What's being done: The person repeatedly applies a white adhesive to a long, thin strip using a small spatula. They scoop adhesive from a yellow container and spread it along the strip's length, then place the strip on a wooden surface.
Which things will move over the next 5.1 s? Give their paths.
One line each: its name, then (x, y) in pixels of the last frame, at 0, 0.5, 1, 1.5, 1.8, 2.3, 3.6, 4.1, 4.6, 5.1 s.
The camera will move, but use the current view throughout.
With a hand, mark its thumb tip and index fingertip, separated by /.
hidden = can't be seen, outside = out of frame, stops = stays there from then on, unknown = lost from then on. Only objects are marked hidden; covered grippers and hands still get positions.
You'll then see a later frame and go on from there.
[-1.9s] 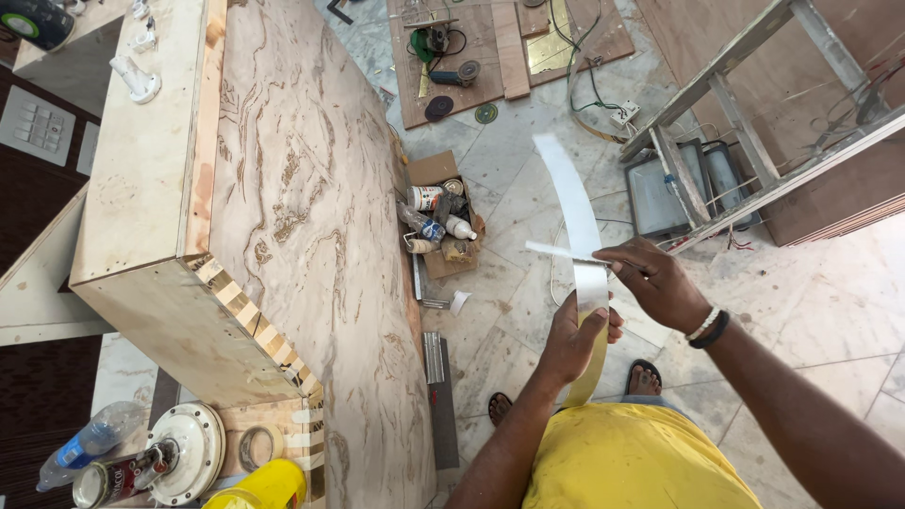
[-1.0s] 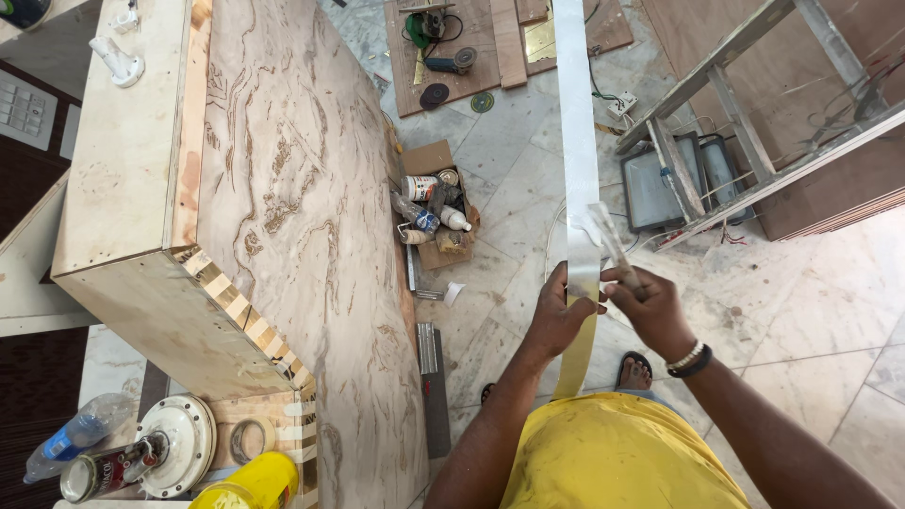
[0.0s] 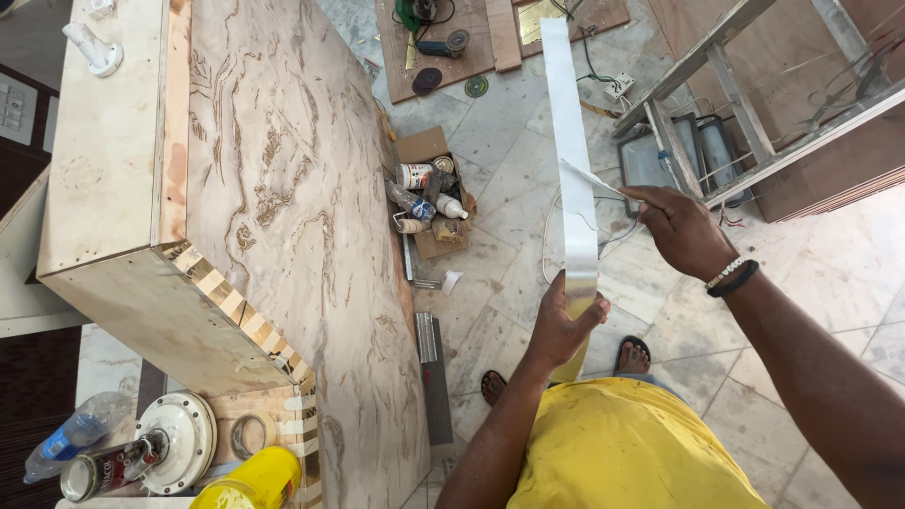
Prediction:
long gold strip coated in white adhesive: (578, 205) (581, 237) (575, 216) (561, 244) (552, 259) (579, 236) (553, 230) (509, 221) (546, 314) (609, 262)
small flat spatula: (601, 184) (566, 242) (551, 243) (600, 281) (622, 279) (605, 213) (607, 265) (556, 193) (554, 261) (604, 309)
left hand: (607, 303)/(597, 285) (611, 301)/(598, 277) (608, 301)/(594, 272) (595, 315)/(583, 287) (585, 329)/(574, 306) (611, 339)/(596, 317) (586, 298)/(572, 277) (554, 304)/(538, 282) (570, 369)/(560, 343) (650, 378)/(631, 344)
right hand: (644, 210)/(625, 188) (618, 257)/(598, 241) (593, 257)/(581, 242) (633, 310)/(622, 290) (657, 305)/(645, 288) (642, 233)/(629, 220) (644, 293)/(633, 273) (593, 226)/(579, 200) (593, 284)/(578, 267) (659, 332)/(636, 311)

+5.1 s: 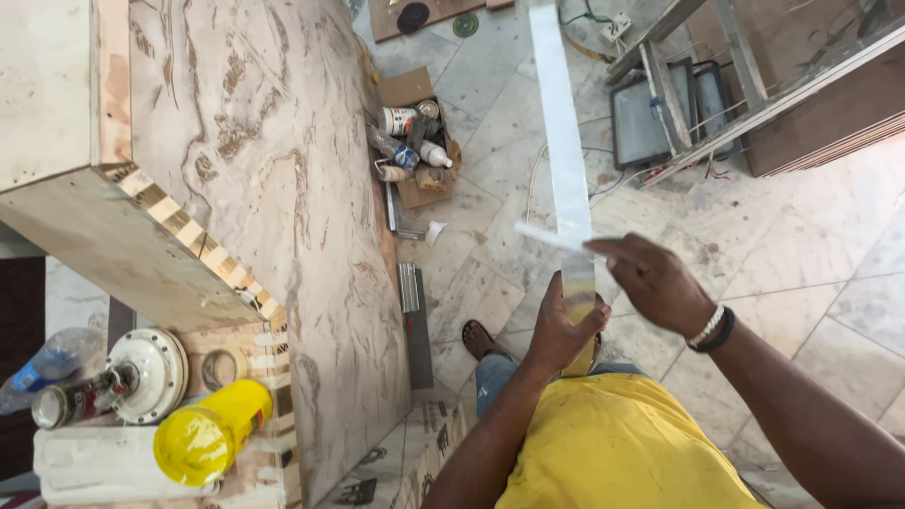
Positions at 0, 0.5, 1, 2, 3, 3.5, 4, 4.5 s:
long gold strip coated in white adhesive: (570, 198) (596, 260) (603, 243) (609, 263) (630, 306) (635, 278) (622, 303) (614, 283)
small flat spatula: (561, 242) (586, 251) (649, 262) (637, 319) (619, 306) (632, 304) (652, 306) (627, 319)
left hand: (605, 309)/(590, 278) (631, 320)/(614, 288) (647, 353)/(632, 317) (650, 363)/(634, 333) (666, 386)/(649, 341) (670, 384)/(651, 345) (658, 377)/(641, 341) (655, 375)/(635, 341)
right hand: (613, 261)/(592, 242) (633, 285)/(614, 258) (691, 297)/(674, 272) (685, 355)/(667, 329) (668, 336)/(648, 315) (682, 339)/(664, 317) (701, 333)/(681, 312) (688, 341)/(664, 322)

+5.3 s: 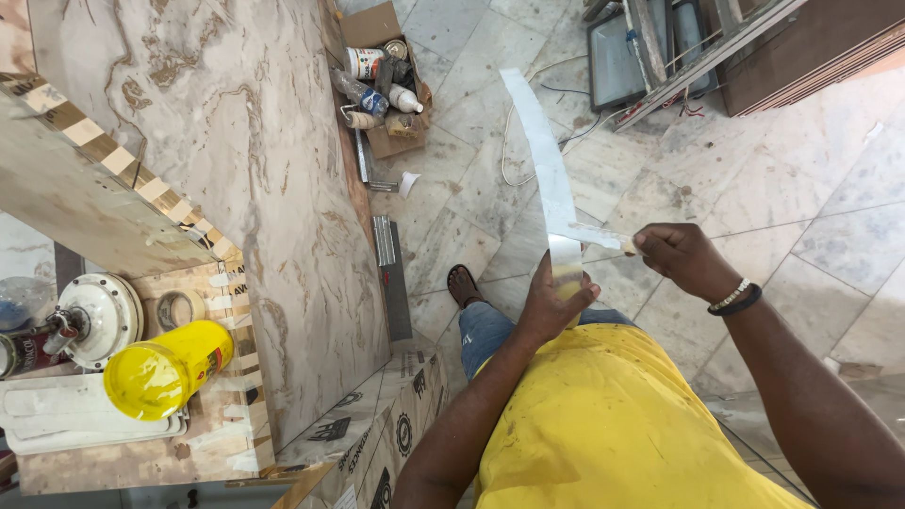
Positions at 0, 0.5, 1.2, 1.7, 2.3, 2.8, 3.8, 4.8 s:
long gold strip coated in white adhesive: (557, 205) (558, 207) (431, 157) (119, 259) (86, 460) (91, 429) (89, 429) (95, 432)
small flat spatula: (601, 238) (616, 210) (560, 139) (305, 141) (103, 388) (142, 388) (163, 375) (170, 368)
left hand: (595, 289)/(581, 252) (596, 285)/(578, 247) (489, 280)/(471, 249) (258, 389)/(232, 363) (186, 415)/(166, 431) (189, 392)/(178, 403) (182, 384)/(166, 407) (182, 383)/(170, 405)
right hand: (640, 236)/(636, 255) (654, 229)/(641, 223) (585, 165)/(573, 155) (334, 146)/(337, 142) (106, 374)/(109, 378) (152, 374)/(154, 371) (171, 360)/(173, 369) (174, 361)/(185, 350)

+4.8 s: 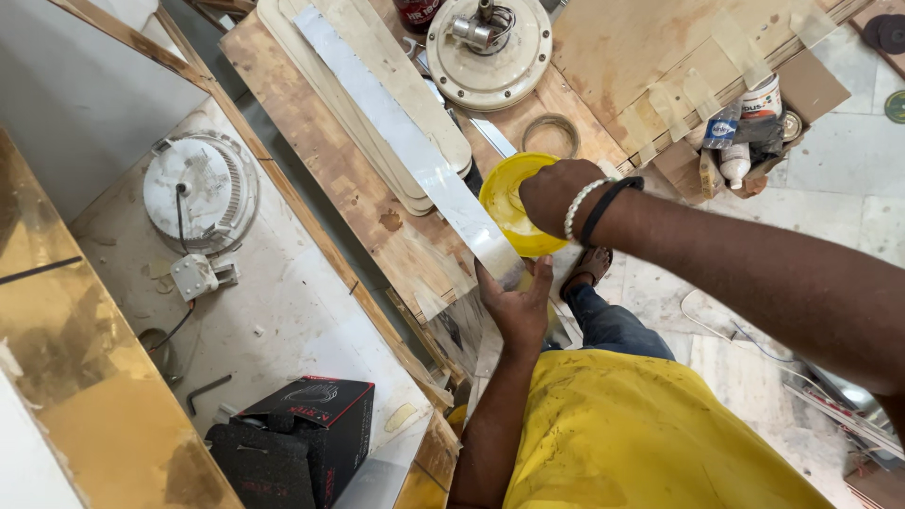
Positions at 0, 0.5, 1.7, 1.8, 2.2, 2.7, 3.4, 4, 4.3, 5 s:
long gold strip coated in white adhesive: (431, 173) (435, 173) (454, 189) (473, 191) (677, 158) outside outside outside outside (882, 455)
small flat spatula: (518, 202) (520, 202) (616, 190) (658, 174) outside outside outside outside outside outside
left hand: (549, 258)/(496, 238) (553, 257)/(502, 237) (576, 270)/(527, 250) (592, 279)/(546, 259) (776, 355)/(757, 340) outside outside outside outside outside/(833, 499)
right hand: (536, 209)/(543, 208) (532, 204)/(524, 189) (675, 208)/(652, 207) (703, 219)/(672, 212) outside/(864, 305) outside outside outside outside outside

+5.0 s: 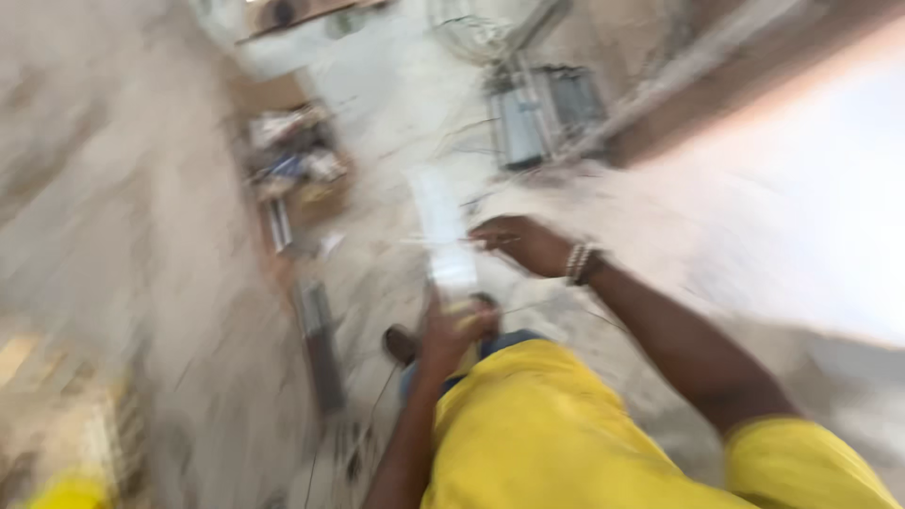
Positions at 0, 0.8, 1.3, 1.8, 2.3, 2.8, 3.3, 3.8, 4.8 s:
long gold strip coated in white adhesive: (450, 262) (469, 233) (476, 224) (473, 241) (449, 230) (456, 250) (470, 264) (444, 244) (448, 259)
small flat spatula: (450, 242) (497, 203) (490, 180) (458, 235) (492, 260) (463, 193) (462, 228) (480, 261) (440, 246)
left hand: (490, 315)/(484, 307) (488, 299)/(470, 273) (505, 295)/(483, 264) (509, 292)/(481, 258) (493, 289)/(463, 255) (496, 305)/(468, 274) (502, 303)/(477, 270) (482, 300)/(457, 269) (484, 307)/(458, 276)
right hand: (486, 245)/(469, 236) (530, 224)/(522, 212) (526, 192)/(515, 185) (505, 239)/(488, 227) (523, 275)/(509, 258) (491, 203)/(482, 198) (496, 230)/(486, 228) (504, 281)/(492, 264) (474, 255)/(462, 248)

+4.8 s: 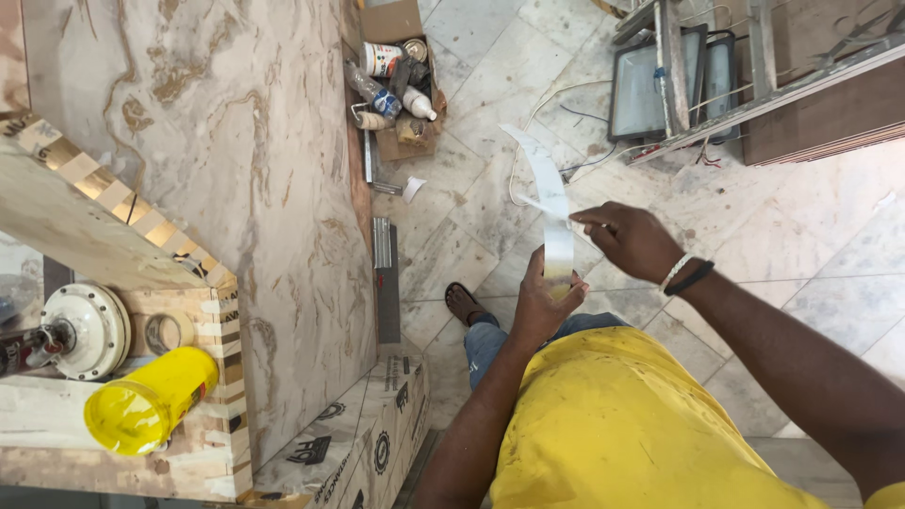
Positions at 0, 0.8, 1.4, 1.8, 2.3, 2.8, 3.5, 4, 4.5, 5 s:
long gold strip coated in white adhesive: (557, 226) (558, 225) (547, 235) (564, 253) (548, 245) (541, 245) (540, 245) (548, 245) (577, 265) (638, 326)
small flat spatula: (553, 211) (561, 199) (558, 170) (559, 204) (557, 213) (556, 191) (525, 225) (571, 226) (604, 246) (676, 279)
left hand: (585, 286)/(561, 246) (589, 275)/(563, 233) (582, 302)/(555, 261) (593, 309)/(569, 265) (577, 282)/(553, 242) (577, 312)/(553, 271) (575, 315)/(552, 271) (578, 325)/(558, 279) (590, 345)/(577, 294) (619, 408)/(626, 360)
right hand: (590, 229)/(577, 218) (599, 232)/(588, 212) (592, 186)/(584, 178) (600, 210)/(589, 204) (590, 246)/(580, 225) (598, 208)/(584, 196) (569, 259)/(552, 241) (611, 259)/(594, 241) (622, 280)/(607, 256) (696, 337)/(697, 307)

